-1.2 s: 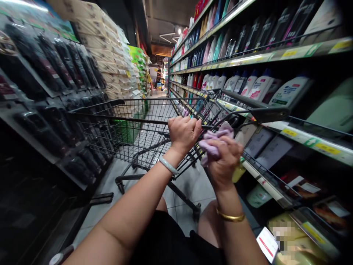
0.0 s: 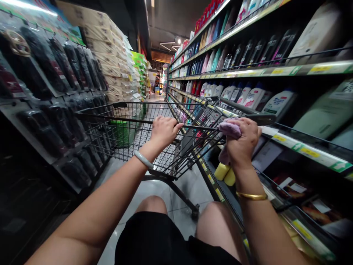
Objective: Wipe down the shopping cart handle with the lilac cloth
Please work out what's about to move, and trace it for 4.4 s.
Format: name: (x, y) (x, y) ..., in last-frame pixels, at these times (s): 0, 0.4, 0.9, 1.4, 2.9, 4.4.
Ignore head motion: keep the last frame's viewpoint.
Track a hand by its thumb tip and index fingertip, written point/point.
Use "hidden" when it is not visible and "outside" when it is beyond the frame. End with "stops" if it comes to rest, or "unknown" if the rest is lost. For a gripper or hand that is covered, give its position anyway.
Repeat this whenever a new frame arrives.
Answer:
black wire shopping cart: (154, 136) (152, 133) (154, 132) (153, 133) (170, 136) (153, 143)
lilac cloth: (229, 135) (210, 143) (188, 151) (176, 163) (207, 141) (231, 153)
left hand: (184, 124)/(177, 128) (187, 120)/(178, 128) (187, 120)/(181, 127) (185, 120)/(180, 126) (171, 121)/(166, 129) (199, 135)/(187, 151)
right hand: (228, 126)/(228, 121) (207, 143)/(204, 140) (189, 157)/(182, 152) (174, 166)/(172, 166) (204, 141)/(200, 139) (230, 158)/(222, 154)

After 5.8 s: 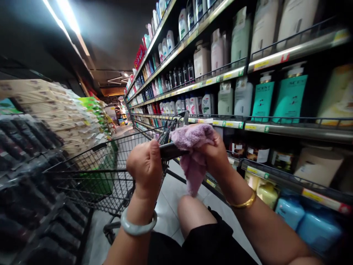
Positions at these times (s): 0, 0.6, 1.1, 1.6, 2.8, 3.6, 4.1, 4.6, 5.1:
black wire shopping cart: (121, 169) (134, 170) (127, 171) (119, 171) hidden hidden (126, 175) (132, 168) (130, 174)
lilac cloth: (192, 147) (171, 143) (139, 147) (140, 142) (125, 157) (144, 119) (107, 156) (137, 134) (153, 127)
left hand: (154, 142)/(158, 156) (125, 151)/(135, 158) (93, 159)/(106, 163) (66, 167)/(90, 157) unknown
right hand: (190, 142)/(190, 133) (166, 142)/(162, 137) (134, 147)/(131, 143) (131, 147)/(128, 143) (116, 159)/(112, 150) (141, 122)/(138, 116) (96, 174)/(101, 156) (128, 142)/(125, 133) (149, 130)/(147, 126)

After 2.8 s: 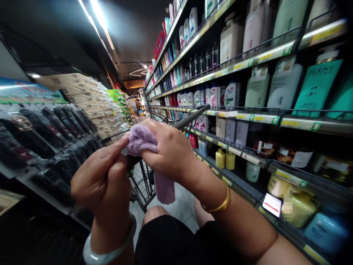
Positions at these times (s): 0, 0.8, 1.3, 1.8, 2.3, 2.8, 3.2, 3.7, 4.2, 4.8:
black wire shopping cart: hidden hidden (147, 163) (152, 156) (150, 163) (149, 156) (150, 151) (145, 152) stops
lilac cloth: (146, 146) (164, 108) (131, 143) (158, 123) (172, 117) (166, 114) (139, 125) (140, 129) (127, 133) (176, 113)
right hand: (139, 147)/(135, 137) (162, 110)/(158, 104) (121, 159)/(125, 142) (149, 131)/(147, 122) (169, 120)/(166, 116) (164, 117)/(167, 116) (137, 130)/(135, 125) (142, 135)/(135, 134) (131, 134)/(128, 130) (175, 116)/(178, 115)

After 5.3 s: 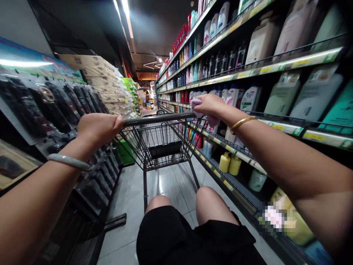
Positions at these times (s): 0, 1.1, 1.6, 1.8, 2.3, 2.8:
black wire shopping cart: (163, 140) (169, 142) (169, 142) (167, 143) (162, 143) (156, 145)
lilac cloth: (197, 106) (188, 110) (206, 110) (208, 110) (201, 111) (181, 117)
left hand: (123, 118)/(113, 127) (176, 111)/(171, 114) (171, 114)/(161, 123) (164, 115)/(154, 125) (142, 120)/(133, 130) (133, 119)/(138, 118)
right hand: (195, 111)/(195, 109) (188, 118)/(187, 116) (202, 116)/(204, 115) (206, 115)/(207, 113) (200, 115)/(195, 114) (178, 119)/(173, 112)

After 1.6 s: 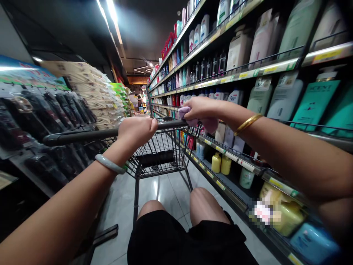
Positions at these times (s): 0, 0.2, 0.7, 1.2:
black wire shopping cart: (156, 147) (153, 148) (148, 148) (140, 151)
lilac cloth: (189, 115) (189, 115) (183, 116) (162, 123)
left hand: (155, 120)/(147, 129) (148, 122)/(140, 131) (126, 127)/(118, 138) (113, 128)/(120, 126)
right hand: (185, 120)/(187, 119) (188, 119)/(189, 118) (182, 120)/(178, 119) (159, 125)/(155, 119)

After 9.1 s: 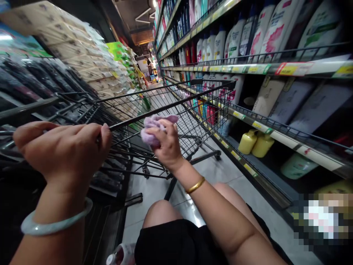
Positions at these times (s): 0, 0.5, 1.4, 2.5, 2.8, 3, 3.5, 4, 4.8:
black wire shopping cart: hidden hidden (158, 123) (158, 129) (157, 130) (158, 130) (161, 127) (164, 125) (171, 124)
lilac cloth: (153, 130) (137, 136) (141, 137) (166, 128) (164, 135) (163, 140) (174, 132) (182, 125) (189, 125)
right hand: (153, 139)/(148, 129) (150, 140)/(137, 135) (156, 141)/(143, 134) (168, 135)/(164, 127) (168, 143)/(162, 135) (168, 145)/(160, 140) (178, 138)/(171, 133) (184, 134)/(176, 127) (187, 128)/(183, 124)

